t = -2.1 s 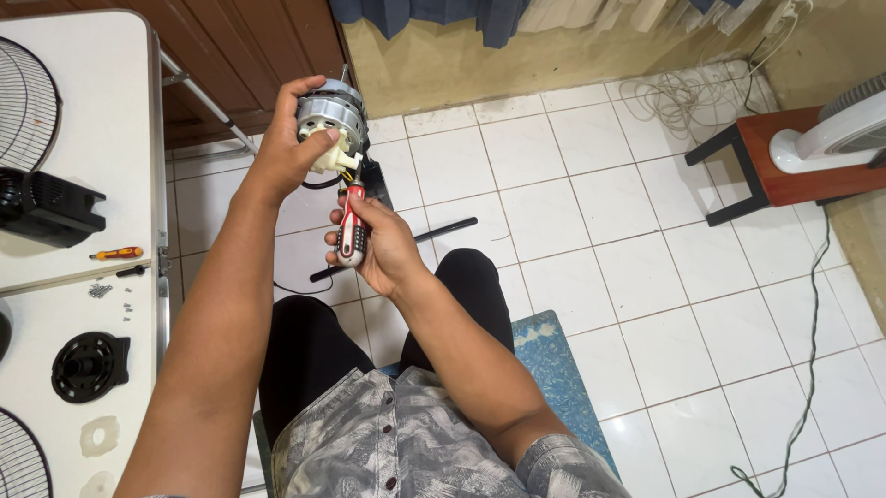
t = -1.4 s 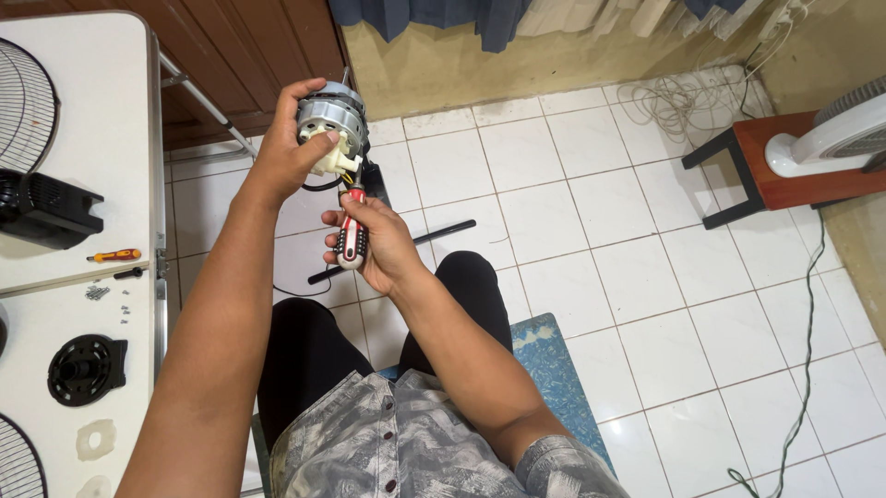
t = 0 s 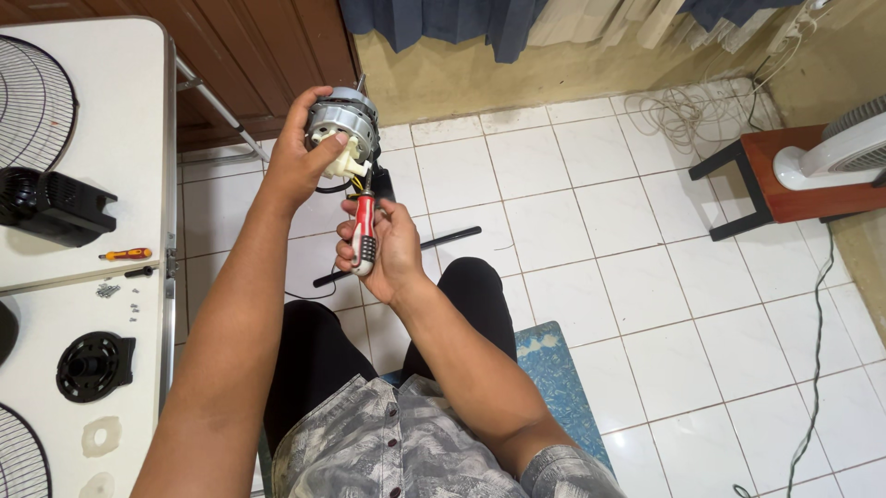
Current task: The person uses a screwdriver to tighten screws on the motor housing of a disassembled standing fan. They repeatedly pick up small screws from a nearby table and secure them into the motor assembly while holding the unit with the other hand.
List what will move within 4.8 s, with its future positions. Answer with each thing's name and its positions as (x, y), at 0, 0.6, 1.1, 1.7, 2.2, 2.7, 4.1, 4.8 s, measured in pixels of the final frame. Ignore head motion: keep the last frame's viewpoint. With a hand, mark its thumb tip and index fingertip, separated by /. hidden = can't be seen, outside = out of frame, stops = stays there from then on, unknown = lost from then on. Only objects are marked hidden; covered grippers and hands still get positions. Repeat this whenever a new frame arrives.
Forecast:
right hand: (380, 201)/(345, 205) (376, 198)/(351, 208) (368, 190)/(347, 205) (358, 195)/(350, 208) (367, 198)/(357, 208) (370, 204)/(357, 213) (376, 203)/(345, 214) (366, 210)/(338, 209)

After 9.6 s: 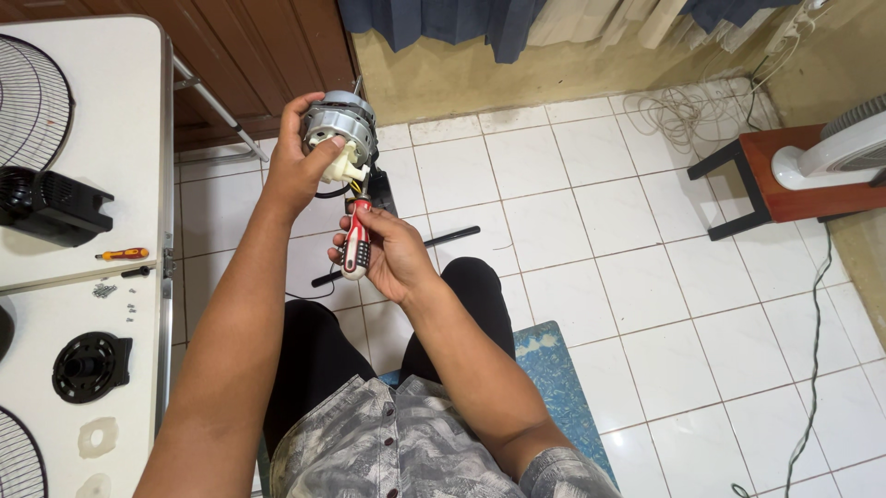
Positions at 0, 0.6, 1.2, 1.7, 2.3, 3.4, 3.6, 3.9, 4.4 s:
flag-patterned screwdriver: (359, 232) (364, 233) (356, 235) (358, 230) (340, 234) (316, 221) (308, 219) (300, 217) (297, 218)
left hand: (338, 141)/(321, 95) (339, 142)/(321, 97) (340, 143)/(321, 97) (341, 138)/(321, 92) (325, 191)/(280, 154) (330, 234)/(307, 221) (312, 224)/(304, 219) (284, 217)/(284, 219) (297, 220)/(286, 217)
right hand: (364, 206)/(351, 207) (370, 203)/(345, 206) (366, 211)/(349, 211) (368, 203)/(346, 200) (351, 203)/(340, 204) (379, 151)/(375, 136) (375, 153)/(372, 143) (369, 159)/(369, 152) (372, 151)/(372, 148)

